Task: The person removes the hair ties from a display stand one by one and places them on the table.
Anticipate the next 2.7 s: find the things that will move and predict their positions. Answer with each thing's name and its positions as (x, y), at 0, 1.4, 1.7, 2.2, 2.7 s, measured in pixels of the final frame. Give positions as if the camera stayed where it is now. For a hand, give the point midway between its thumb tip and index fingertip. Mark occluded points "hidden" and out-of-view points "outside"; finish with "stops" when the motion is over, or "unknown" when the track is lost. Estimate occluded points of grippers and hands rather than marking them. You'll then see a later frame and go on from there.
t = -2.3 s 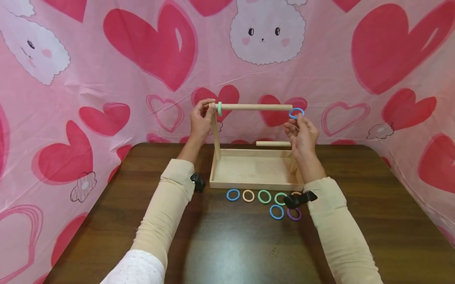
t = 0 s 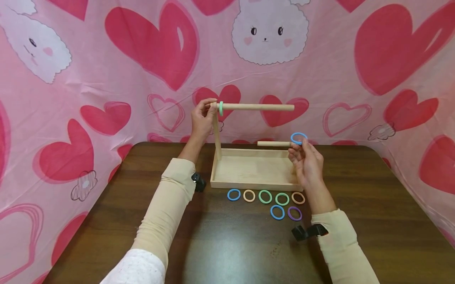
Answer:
blue hair tie: (299, 138) (287, 153) (286, 157) (283, 163) (274, 172)
right hand: (303, 139) (293, 155) (291, 159) (288, 165) (280, 174)

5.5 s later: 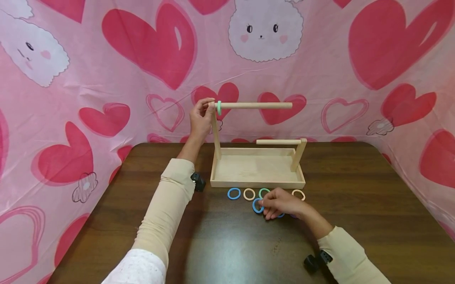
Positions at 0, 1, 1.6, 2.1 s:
right hand: (262, 211) (265, 199) (269, 199) (271, 194)

